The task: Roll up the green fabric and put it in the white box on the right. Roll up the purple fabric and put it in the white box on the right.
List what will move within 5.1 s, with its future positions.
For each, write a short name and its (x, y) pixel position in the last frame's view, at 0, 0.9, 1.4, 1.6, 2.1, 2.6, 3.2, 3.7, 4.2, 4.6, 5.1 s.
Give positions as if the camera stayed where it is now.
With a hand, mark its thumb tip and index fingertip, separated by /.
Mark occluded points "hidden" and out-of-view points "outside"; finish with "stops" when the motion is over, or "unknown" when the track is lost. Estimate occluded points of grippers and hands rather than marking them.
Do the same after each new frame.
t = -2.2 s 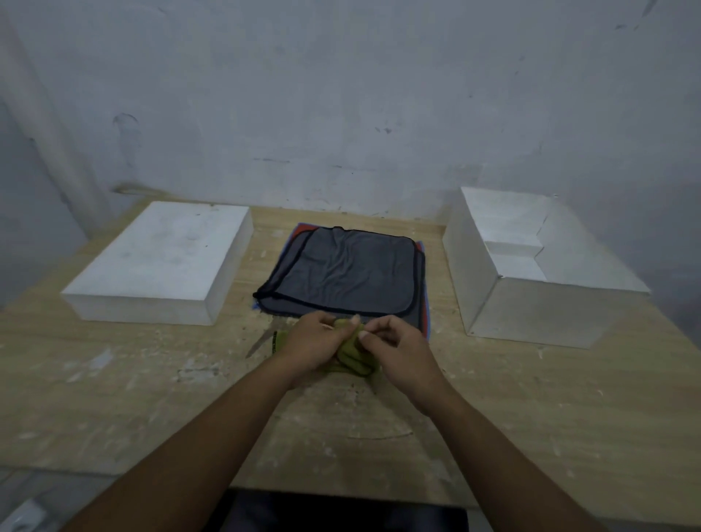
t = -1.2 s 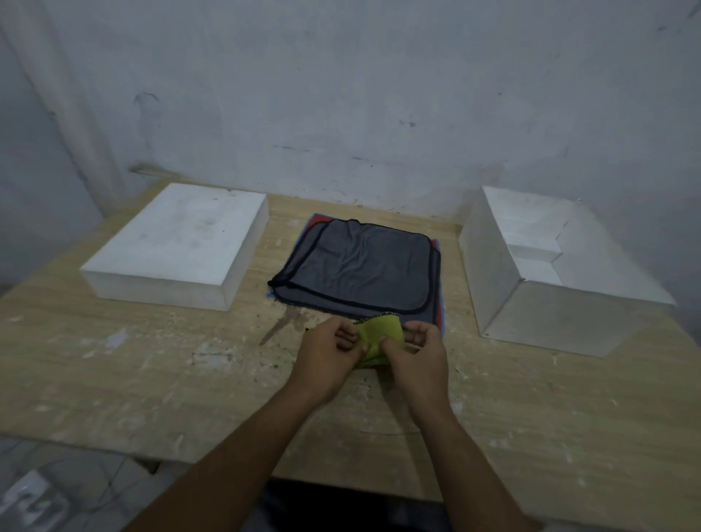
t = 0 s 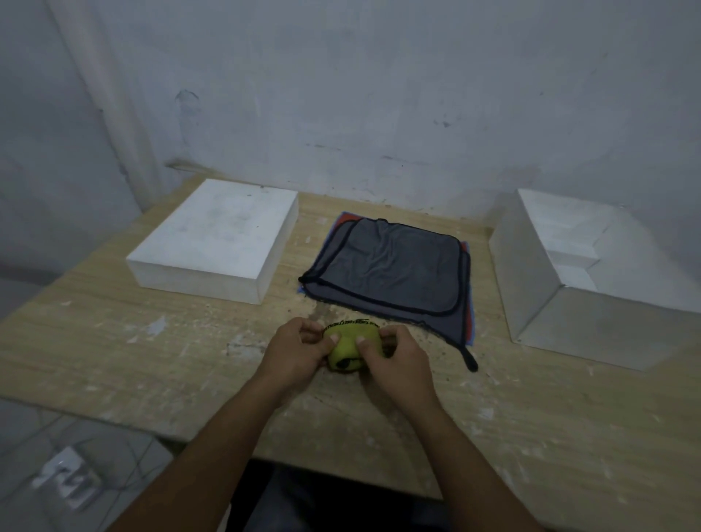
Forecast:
green cloth with black trim: (350, 344) (481, 291) (614, 227) (613, 226) (562, 261) (553, 265) (549, 267) (552, 272) stops
left hand: (338, 335)/(324, 332) (474, 293)/(450, 282) (579, 220)/(551, 236) (557, 223)/(543, 230) (548, 231)/(542, 233) (545, 231)/(539, 237) (543, 232)/(536, 239) (527, 239)/(519, 249) (446, 247)/(433, 260) (351, 279)/(346, 275) (364, 291)/(348, 275)
right hand: (361, 334)/(376, 330) (479, 286)/(488, 254) (604, 227)/(607, 221) (610, 223)/(619, 219) (547, 256)/(532, 250) (534, 267)/(531, 263) (526, 268)/(538, 268) (566, 231)/(563, 243) (521, 189)/(515, 216) (439, 289)/(450, 291) (435, 302)/(445, 295)

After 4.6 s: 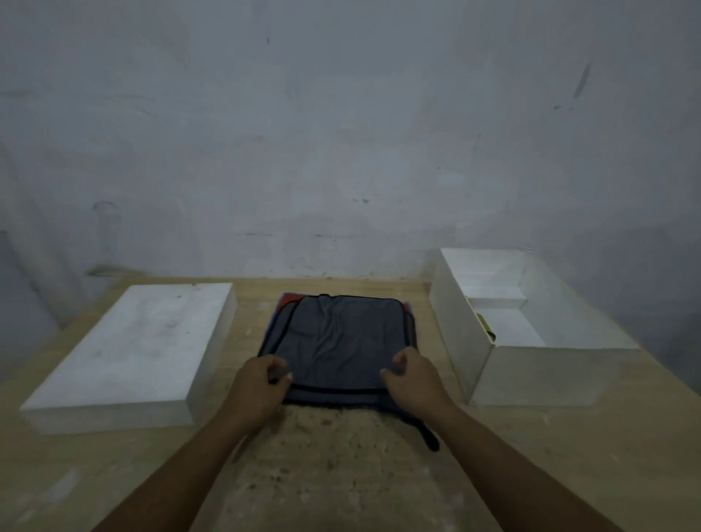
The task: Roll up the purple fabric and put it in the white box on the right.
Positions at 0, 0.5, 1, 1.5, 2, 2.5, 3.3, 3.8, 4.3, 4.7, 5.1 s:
purple cloth with grey back: (342, 342) (342, 342) (335, 345) (343, 350) (353, 387) (358, 451) (358, 417) (357, 415) (358, 423) (359, 452) (361, 461)
left hand: (291, 375)/(287, 369) (308, 384)/(291, 366) (293, 393)/(289, 387) (272, 386)/(272, 398) (263, 408)/(259, 424) (280, 507)/(267, 474) (281, 365)/(279, 354) (281, 395)/(264, 377) (273, 410)/(252, 439) (257, 450)/(260, 432) (279, 463)/(269, 454)
right hand: (383, 366)/(395, 365) (385, 377)/(393, 366) (405, 382)/(393, 377) (406, 382)/(401, 379) (427, 439)/(423, 433) (451, 509)/(450, 505) (443, 396)/(425, 379) (431, 413)/(435, 392) (443, 414)/(470, 452) (454, 462)/(471, 444) (451, 483)/(447, 450)

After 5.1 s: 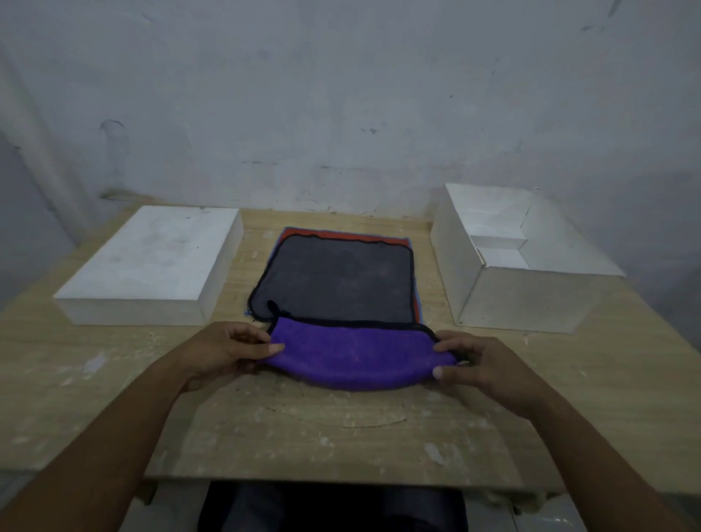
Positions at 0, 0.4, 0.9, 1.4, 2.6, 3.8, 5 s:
purple cloth with grey back: (354, 354) (354, 351) (356, 335) (357, 339) (359, 338) (382, 340) (377, 329)
left hand: (281, 352)/(273, 349) (277, 342)/(275, 338) (275, 307)/(270, 323) (300, 339)/(280, 336) (303, 311)/(284, 309) (386, 301)/(357, 294) (365, 326)/(358, 318)
right hand: (432, 375)/(432, 353) (442, 359)/(437, 348) (441, 321)/(445, 323) (413, 348)/(434, 351) (417, 332)/(430, 330) (396, 299)/(404, 303) (391, 324)/(408, 309)

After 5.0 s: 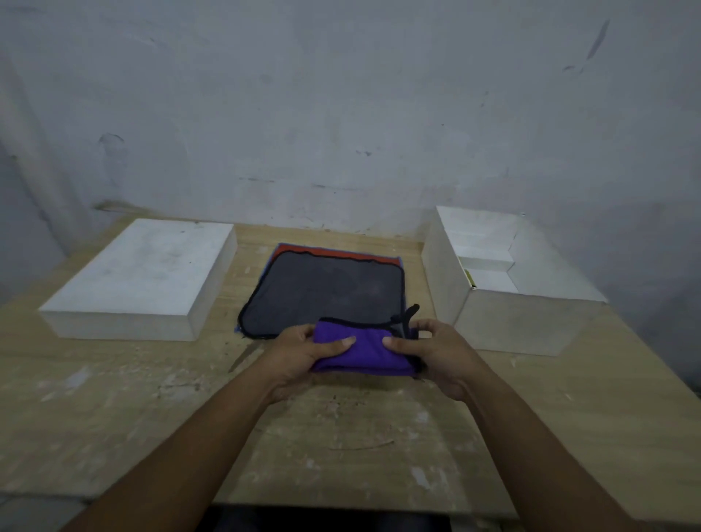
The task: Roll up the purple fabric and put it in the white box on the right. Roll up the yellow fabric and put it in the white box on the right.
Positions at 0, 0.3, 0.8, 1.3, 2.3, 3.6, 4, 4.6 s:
purple cloth with grey back: (366, 349) (365, 356) (365, 355) (372, 340) (458, 266) (473, 269) stops
left hand: (355, 346)/(348, 338) (364, 357)/(342, 349) (353, 329)/(342, 349) (351, 297)/(371, 325) (451, 242)/(447, 265) (458, 243)/(449, 234) (446, 247)/(442, 247) (342, 261)/(340, 268)
right hand: (380, 345)/(397, 330) (365, 351)/(398, 333) (380, 347)/(404, 325) (369, 310)/(391, 297) (480, 263)/(476, 256) (485, 268)/(472, 265) (493, 237)/(487, 237) (391, 232)/(392, 229)

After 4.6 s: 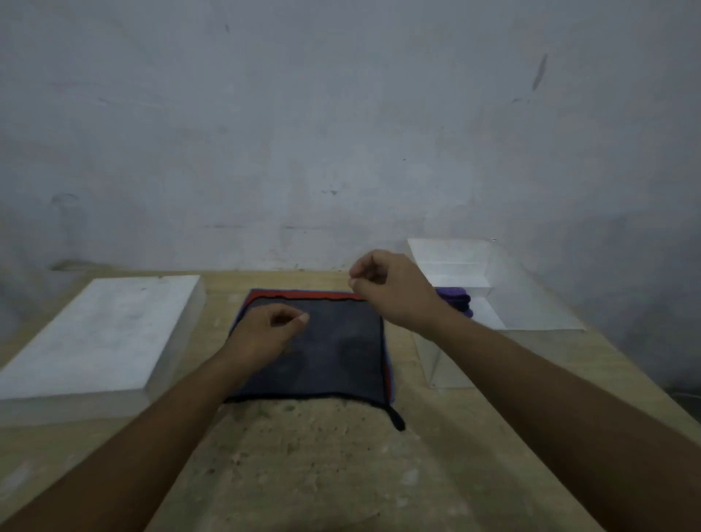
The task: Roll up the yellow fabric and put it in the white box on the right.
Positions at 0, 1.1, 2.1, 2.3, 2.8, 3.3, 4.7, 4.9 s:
yellow cloth with grey back: (318, 349) (305, 348) (302, 402) (304, 412) (312, 395) (310, 381) stops
left hand: (307, 314)/(305, 321) (226, 385)/(224, 377) (202, 445)/(199, 436) (196, 450)/(191, 441) (219, 396)/(219, 386) (237, 347)/(233, 351) (210, 385)/(210, 403) (214, 382)/(213, 394)
right hand: (354, 281)/(354, 278) (371, 403)/(372, 392) (428, 467)/(430, 459) (432, 478)/(436, 469) (408, 370)/(401, 372) (398, 339)/(394, 352) (391, 410)/(391, 397) (400, 414)/(395, 396)

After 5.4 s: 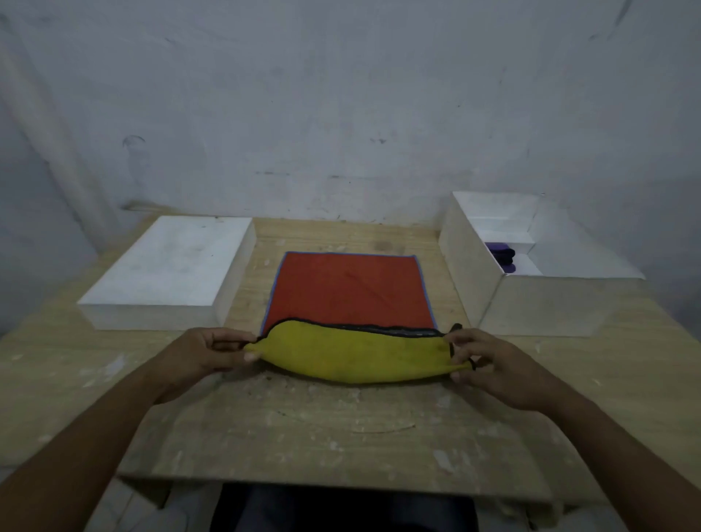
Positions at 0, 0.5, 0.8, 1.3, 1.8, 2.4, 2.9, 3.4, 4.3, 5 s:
yellow cloth with grey back: (354, 353) (355, 333) (355, 334) (355, 339) (358, 338) (333, 333) (327, 333) (325, 336) (343, 327) (345, 332)
left hand: (257, 363)/(258, 345) (259, 316)/(269, 316) (265, 308)/(265, 314) (283, 338)/(258, 343) (277, 338)/(263, 334) (383, 299)/(393, 317) (401, 309)/(395, 319) (383, 329)/(377, 320) (352, 307)/(348, 324) (344, 319)/(341, 326)
right hand: (451, 380)/(454, 374) (447, 325)/(453, 320) (448, 318)/(457, 316) (430, 348)/(452, 351) (436, 343)/(455, 338) (416, 310)/(437, 306) (382, 354)/(402, 309) (397, 339)/(417, 333) (364, 335)/(355, 310) (355, 331)/(370, 317)

